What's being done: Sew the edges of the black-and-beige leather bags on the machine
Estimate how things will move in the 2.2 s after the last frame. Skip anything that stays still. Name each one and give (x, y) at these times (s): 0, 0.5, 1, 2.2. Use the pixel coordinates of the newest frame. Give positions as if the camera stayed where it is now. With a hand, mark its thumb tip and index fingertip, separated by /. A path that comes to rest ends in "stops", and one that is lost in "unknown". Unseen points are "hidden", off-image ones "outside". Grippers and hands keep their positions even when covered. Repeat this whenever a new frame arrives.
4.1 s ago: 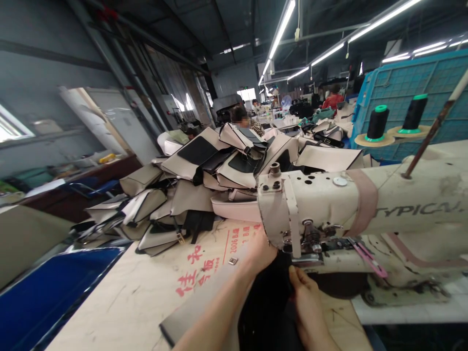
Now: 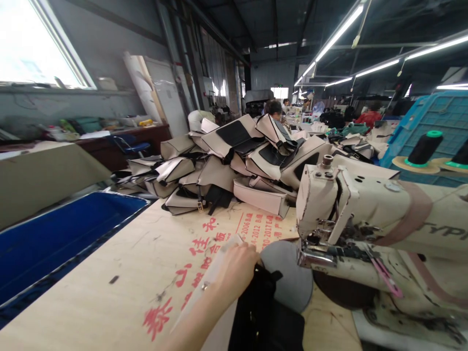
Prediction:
black-and-beige leather bag: (245, 307) (217, 291) stops
left hand: (251, 267)/(261, 273) (294, 250)/(298, 246) (291, 311)/(296, 316) (313, 255)/(316, 263)

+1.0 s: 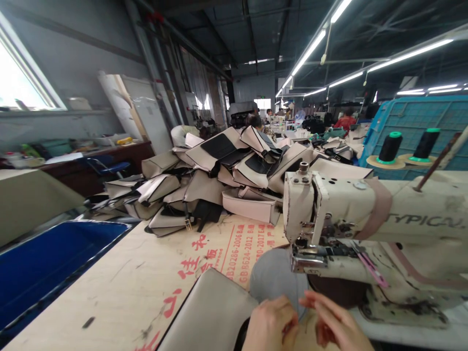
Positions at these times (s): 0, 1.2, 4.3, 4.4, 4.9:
pink thread snips: (370, 267) (370, 267) (339, 313) (335, 296) (326, 264)
left hand: (288, 324)/(293, 328) (302, 261)/(306, 268) (304, 310)/(311, 316) (295, 288)/(302, 295) (288, 255)/(294, 256)

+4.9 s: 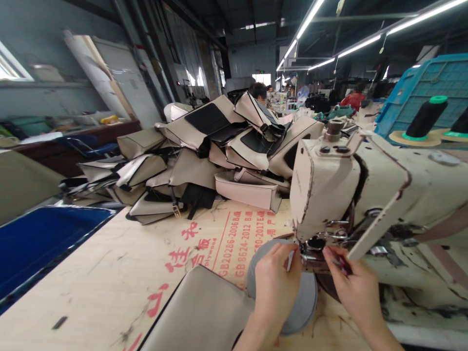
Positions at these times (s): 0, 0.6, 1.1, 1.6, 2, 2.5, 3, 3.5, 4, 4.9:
pink thread snips: (342, 264) (343, 264) (343, 264) (342, 264) (342, 265) (342, 267) (341, 265) (342, 265) (326, 268) (325, 265)
right hand: (327, 257)/(329, 253) (329, 259)/(332, 255) (327, 257)/(332, 256) (326, 260)/(333, 258) (326, 260)/(333, 257) (326, 261)/(331, 261) (325, 260)/(331, 261) (325, 259)/(332, 262) (307, 259)/(320, 259) (314, 257)/(319, 256)

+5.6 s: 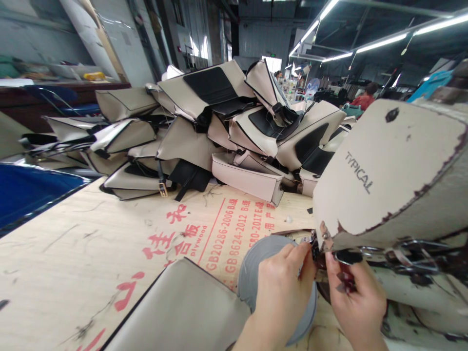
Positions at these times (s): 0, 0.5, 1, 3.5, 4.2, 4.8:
pink thread snips: (345, 280) (345, 280) (346, 285) (415, 327) (345, 274) (348, 276)
left hand: (305, 258)/(313, 253) (305, 257)/(312, 257) (306, 255)/(312, 256) (326, 336)/(311, 341) (314, 321)/(305, 316) (313, 324)/(304, 320)
right hand: (331, 267)/(331, 261) (330, 266)/(331, 261) (333, 270)/(329, 261) (373, 308)/(359, 306) (329, 263)/(332, 285) (329, 261)/(341, 290)

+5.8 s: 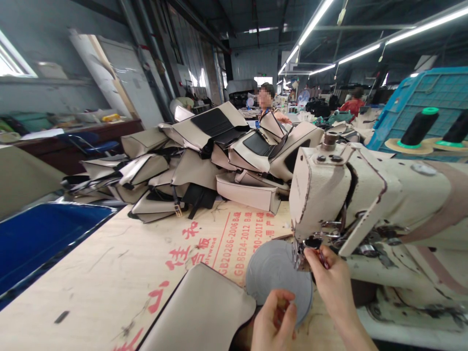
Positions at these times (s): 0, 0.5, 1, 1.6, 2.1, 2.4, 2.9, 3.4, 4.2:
pink thread snips: (323, 259) (321, 259) (318, 261) (315, 257) (331, 301) (325, 290) (317, 272) (297, 253) (314, 256)
left hand: (296, 303)/(295, 304) (293, 304)/(293, 304) (290, 284)/(293, 282) (289, 257)/(298, 255) (240, 243)/(240, 251) (275, 255)/(273, 263) (285, 270)/(278, 289) (285, 262)/(279, 279) (280, 267)/(275, 286)
right hand: (308, 251)/(317, 270) (307, 252)/(310, 267) (305, 253)/(307, 259) (304, 252)/(306, 256) (318, 299)/(317, 286) unknown

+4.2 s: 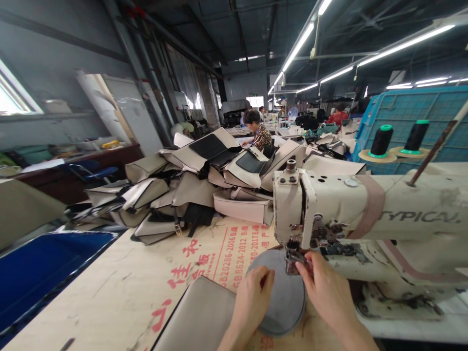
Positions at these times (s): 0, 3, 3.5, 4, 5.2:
black-and-beige leather bag: (199, 317) outside outside (295, 343) (297, 330)
pink thread snips: (301, 259) (371, 266) stops
left hand: (272, 272)/(269, 290) outside (262, 341)/(262, 334) (278, 319)/(286, 307) (277, 294)/(289, 293)
right hand: (300, 264)/(306, 261) outside/(281, 346) (310, 332)/(296, 333) (301, 314)/(287, 301) (300, 297)/(290, 297)

